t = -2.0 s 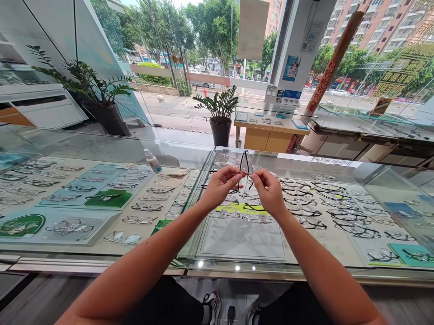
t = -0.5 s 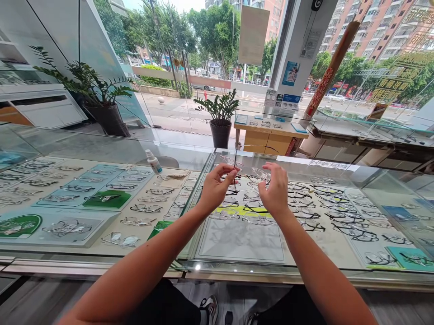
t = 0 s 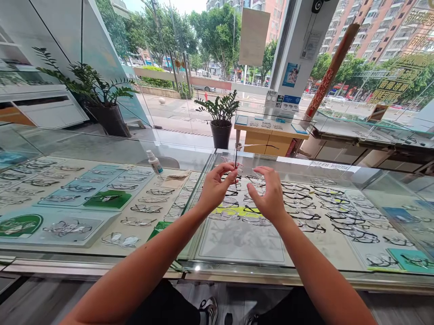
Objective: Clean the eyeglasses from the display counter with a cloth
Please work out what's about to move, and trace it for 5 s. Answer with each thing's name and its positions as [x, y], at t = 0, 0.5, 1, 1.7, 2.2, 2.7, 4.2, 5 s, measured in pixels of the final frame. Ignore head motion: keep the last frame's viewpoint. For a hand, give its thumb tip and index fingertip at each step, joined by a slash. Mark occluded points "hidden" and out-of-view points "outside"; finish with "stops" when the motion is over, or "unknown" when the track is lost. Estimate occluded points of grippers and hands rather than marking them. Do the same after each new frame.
black half-rim eyeglasses: [239, 168] [252, 174] [257, 173] [261, 171] [264, 168] [255, 175] [261, 171] [259, 173]
small spray bottle: [155, 162] [155, 162] [155, 162] [180, 164] [210, 166] [233, 180] [158, 157] [151, 162]
left hand: [239, 172]/[235, 175] [248, 184]/[250, 183] [204, 155]/[200, 149] unknown
right hand: [250, 184]/[252, 172] [244, 188]/[241, 184] [254, 181]/[248, 185] [258, 178]/[253, 180] [259, 175]/[254, 178] [251, 182]/[245, 190] [259, 175]/[255, 181] [256, 176]/[252, 182]

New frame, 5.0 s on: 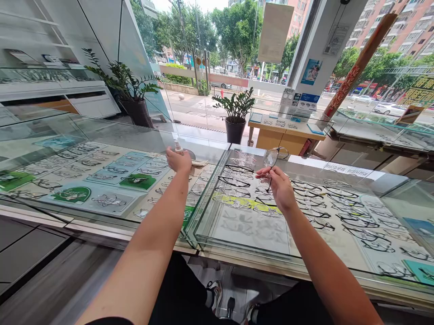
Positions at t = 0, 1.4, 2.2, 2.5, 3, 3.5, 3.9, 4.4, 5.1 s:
small spray bottle: [178, 149] [187, 148] stops
beige cleaning cloth: [198, 164] [207, 146] [257, 173] [260, 175] [261, 176] [263, 179] stops
left hand: [186, 152]/[175, 148] [198, 138]/[199, 138] [258, 165]/[248, 168] [260, 169]/[249, 171] [261, 168]/[251, 172] [261, 169]/[258, 174] [266, 177]/[257, 173] [267, 181]/[267, 187] [268, 185]/[268, 184]

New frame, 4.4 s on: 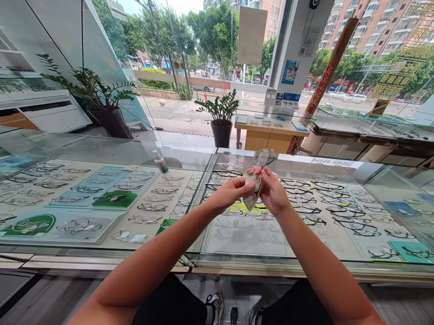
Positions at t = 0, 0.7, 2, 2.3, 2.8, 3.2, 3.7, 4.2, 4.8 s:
beige cleaning cloth: [252, 190] [252, 186] [249, 182] [249, 182] [246, 180] [242, 178] [242, 183] [245, 192] [243, 191]
left hand: [256, 185]/[257, 190] [258, 189]/[258, 187] [256, 183]/[255, 186] [257, 185]/[251, 191] [257, 183]/[255, 183] [253, 176]/[256, 176] [248, 170]/[251, 179] [253, 182]/[250, 192] [251, 174]/[250, 186]
right hand: [261, 170]/[258, 176] [259, 170]/[256, 176] [261, 172]/[259, 172] [260, 172]/[259, 173] [257, 172]/[254, 171] [255, 174]/[249, 172] [254, 175]/[251, 175] [252, 176]/[248, 177] [251, 176]/[244, 173]

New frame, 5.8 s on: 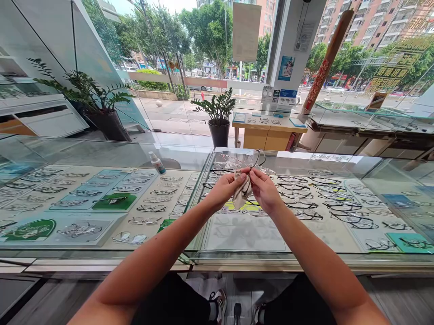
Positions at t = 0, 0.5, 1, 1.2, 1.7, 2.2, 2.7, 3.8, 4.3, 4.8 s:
black half-rim eyeglasses: [253, 168] [256, 166] [255, 170] [251, 170] [248, 172] [244, 174] [245, 174] [244, 174] [238, 175] [244, 174]
beige cleaning cloth: [241, 190] [246, 184] [235, 170] [233, 167] [234, 165] [234, 169] [234, 171] [233, 172] [229, 168] [234, 173]
left hand: [248, 175]/[250, 180] [248, 176]/[248, 188] [235, 162]/[239, 171] [232, 159]/[236, 167] [229, 159]/[235, 166] [239, 166]/[245, 177] [242, 174]/[230, 163] [244, 173]/[243, 174] [240, 167]/[234, 177] [239, 171]/[243, 174]
right hand: [249, 172]/[244, 171] [255, 167]/[249, 168] [254, 169]/[251, 175] [249, 174]/[246, 180] [246, 178]/[242, 186] [243, 182]/[242, 192] [246, 178]/[246, 189] [244, 181]/[244, 192] [236, 188]/[234, 199] [247, 178]/[246, 189]

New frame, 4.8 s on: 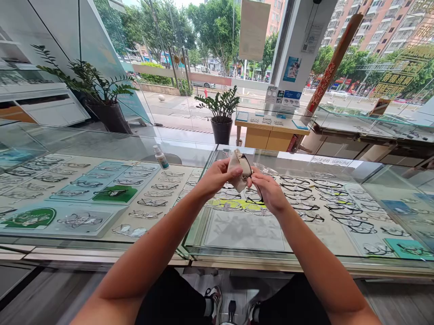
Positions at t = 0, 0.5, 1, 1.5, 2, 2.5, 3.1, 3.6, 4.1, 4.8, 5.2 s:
black half-rim eyeglasses: [248, 172] [248, 172] [245, 171] [245, 171] [242, 173] [245, 173] [245, 172] [253, 167] [261, 165] [255, 165] [251, 169]
beige cleaning cloth: [239, 171] [238, 171] [236, 168] [238, 165] [233, 163] [235, 168] [236, 168] [228, 163] [219, 159] [226, 167] [227, 170]
left hand: [244, 169]/[247, 172] [249, 176]/[247, 173] [252, 174]/[244, 173] [252, 173]/[245, 173] [247, 167]/[240, 172] [238, 161]/[239, 171] [249, 177]/[244, 172] [227, 151]/[231, 159] [227, 155]/[227, 150] [247, 178]/[237, 150] [248, 181]/[245, 154]
right hand: [251, 176]/[250, 188] [248, 179]/[248, 190] [244, 182]/[241, 193] [243, 182]/[241, 191] [242, 183]/[239, 192] [245, 180]/[244, 191] [244, 181]/[242, 191] [251, 174]/[249, 183] [260, 168]/[257, 176] [259, 173]/[256, 182] [256, 176]/[254, 187]

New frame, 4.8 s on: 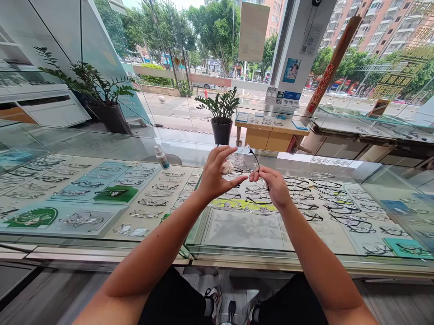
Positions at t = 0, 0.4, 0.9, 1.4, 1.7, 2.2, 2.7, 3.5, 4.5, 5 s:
black half-rim eyeglasses: [254, 165] [250, 169] [252, 170] [242, 150] [265, 106] [271, 103] [269, 106] [266, 107] [265, 109] [265, 106]
beige cleaning cloth: [226, 167] [227, 170] [228, 171] [213, 159] [214, 120] [220, 118] [217, 117] [223, 121] [222, 122] [212, 114]
left hand: [247, 178]/[237, 150] [248, 180]/[245, 154] [249, 178]/[242, 155] [236, 157]/[215, 136] [252, 119]/[216, 86] [258, 122]/[225, 87] [256, 122]/[238, 97] [259, 121]/[238, 100] [260, 123]/[239, 99] [250, 119]/[231, 97]
right hand: [259, 172]/[256, 182] [255, 176]/[254, 187] [265, 166]/[259, 169] [290, 151]/[284, 170] [269, 139]/[296, 99] [280, 128]/[304, 97] [283, 123]/[296, 103] [283, 124]/[294, 102] [280, 127]/[288, 109] [284, 125]/[292, 103]

